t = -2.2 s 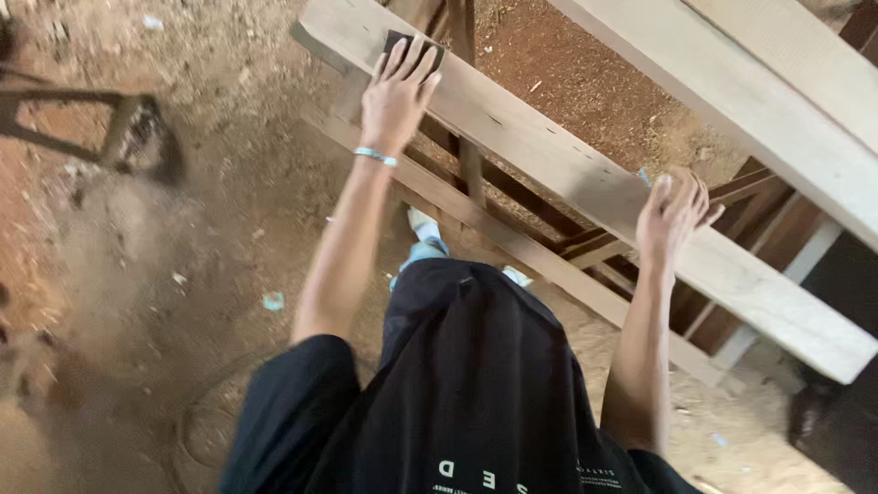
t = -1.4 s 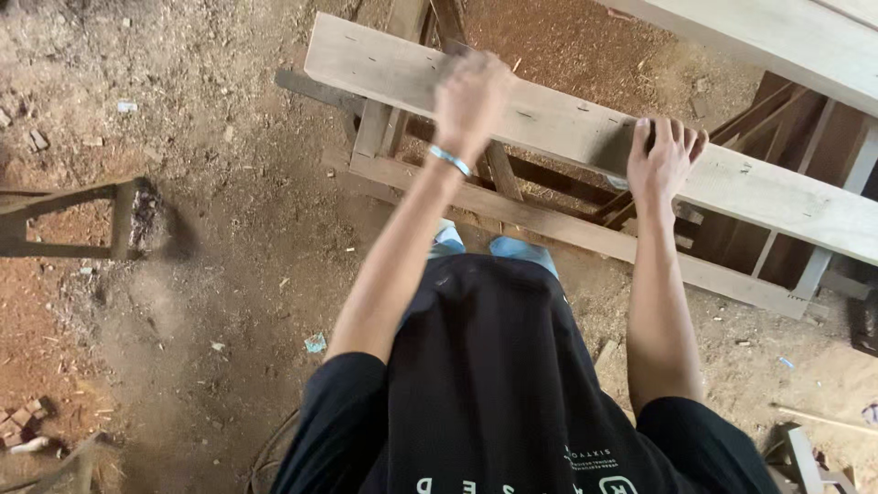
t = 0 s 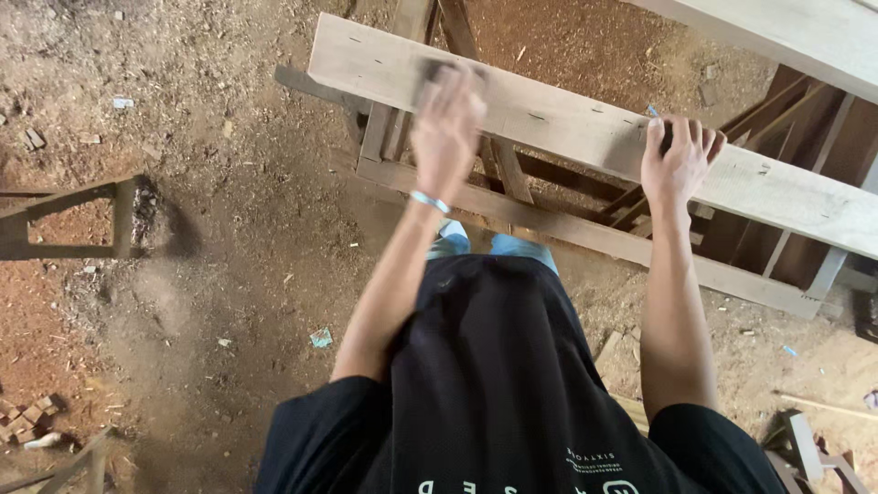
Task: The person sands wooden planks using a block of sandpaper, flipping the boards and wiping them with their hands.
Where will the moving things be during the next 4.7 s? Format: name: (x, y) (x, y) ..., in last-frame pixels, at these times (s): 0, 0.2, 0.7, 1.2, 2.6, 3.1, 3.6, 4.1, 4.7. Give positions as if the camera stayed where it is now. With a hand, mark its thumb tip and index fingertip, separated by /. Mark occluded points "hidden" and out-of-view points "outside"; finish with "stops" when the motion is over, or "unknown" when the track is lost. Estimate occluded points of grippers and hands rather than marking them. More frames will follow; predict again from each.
long pale wooden plank: (631, 144) (628, 143) (628, 142) (632, 125) (643, 147) (626, 150) (609, 143) (610, 147) (613, 171)
dark sandpaper block: (450, 82) (509, 127) (371, 58) (399, 36) (535, 61) (402, 20) (501, 52) outside (542, 89)
left hand: (471, 104)/(468, 70) (535, 157)/(541, 125) (395, 77)/(395, 51) (430, 48)/(432, 28) (548, 100)/(562, 71) (417, 45)/(418, 19) (535, 85)/(541, 50) (414, 27)/outside (559, 119)/(564, 99)
right hand: (657, 125)/(664, 124) (661, 124)/(668, 124) (588, 182)/(640, 118) (624, 156)/(638, 100) (620, 143)/(666, 108) (610, 154)/(659, 133) (595, 156)/(648, 131) (596, 144)/(642, 126) (618, 166)/(654, 131)

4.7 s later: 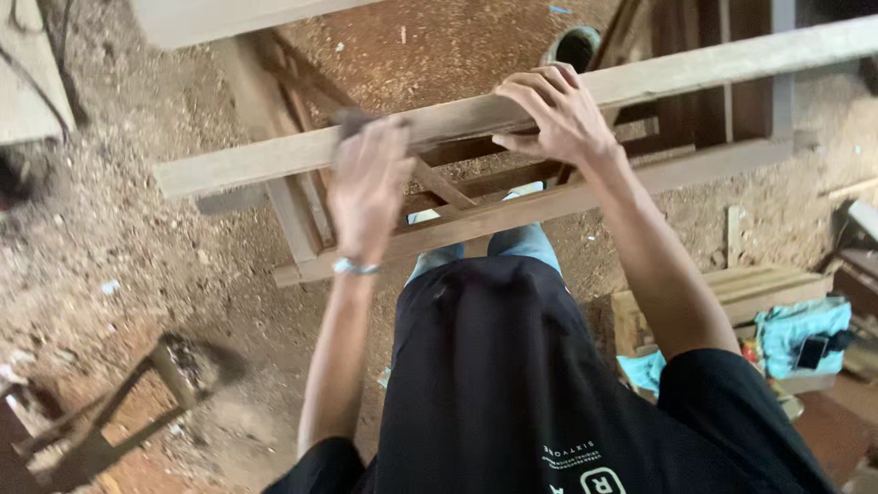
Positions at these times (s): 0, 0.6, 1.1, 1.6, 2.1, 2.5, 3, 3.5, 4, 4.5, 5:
long pale wooden plank: (528, 104) (483, 94) (483, 94) (500, 73) (485, 81) (488, 82) (484, 77) (475, 72) (482, 79) (483, 86) (445, 98)
dark sandpaper block: (368, 133) (289, 135) (606, 160) outside (746, 1) outside outside outside outside outside outside
left hand: (402, 149)/(397, 124) (318, 139)/(304, 115) (597, 146)/(586, 140) (601, 99)/(598, 47) (577, 109)/(576, 51) (597, 106)/(584, 40) (614, 86)/(558, 54) (598, 85)/(552, 46) (607, 85)/(556, 54) (597, 93)/(545, 61) (595, 106)/(544, 55)
right hand: (499, 139)/(511, 85) (533, 202)/(534, 190) (615, 163)/(611, 127) outside (747, 27)/outside outside (846, 10)/(821, 10) (841, 13)/outside outside outside outside

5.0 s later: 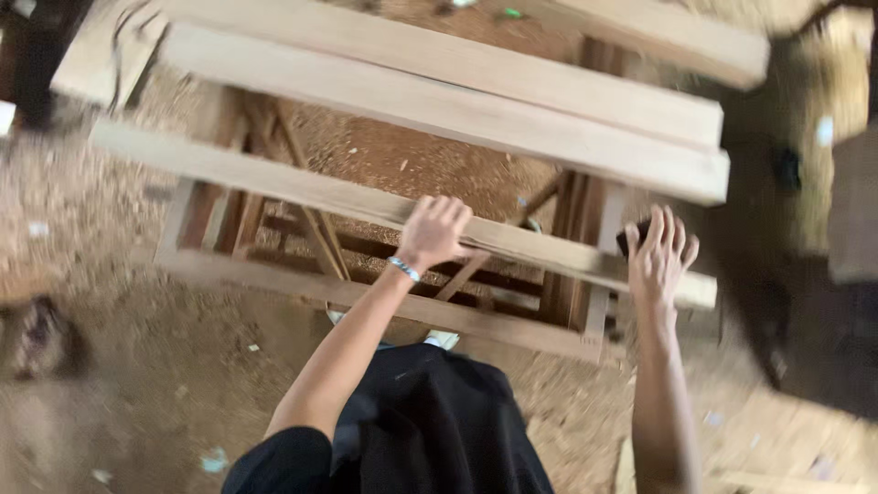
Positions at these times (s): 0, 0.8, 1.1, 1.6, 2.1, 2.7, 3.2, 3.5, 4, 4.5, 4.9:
long pale wooden plank: (405, 213) (370, 224) (363, 220) (365, 218) (367, 227) (362, 221) (396, 228) (413, 227) (411, 227) (432, 235) (432, 244)
dark sandpaper block: (638, 240) (452, 215) (364, 203) (324, 191) (280, 187) (329, 195) (306, 183) (329, 176) (367, 183) (388, 202) (475, 218)
left hand: (484, 259)/(463, 208) (193, 169)/(186, 147) (150, 142)/(137, 137) (93, 148)/(125, 146) (72, 153)/(112, 157) (68, 145)/(113, 150) (218, 159)/(225, 158) (264, 170)/(268, 182) (253, 164)/(256, 179) (253, 162)/(270, 182) (402, 197)/(389, 212)
right hand: (628, 229)/(656, 210) (446, 211)/(444, 196) (350, 194)/(362, 188) (299, 192)/(326, 183) (260, 178)/(286, 185) (305, 196)/(322, 172) (291, 174)/(306, 158) (309, 167)/(321, 149) (348, 167)/(367, 146) (365, 197)/(386, 175) (466, 206)/(477, 184)

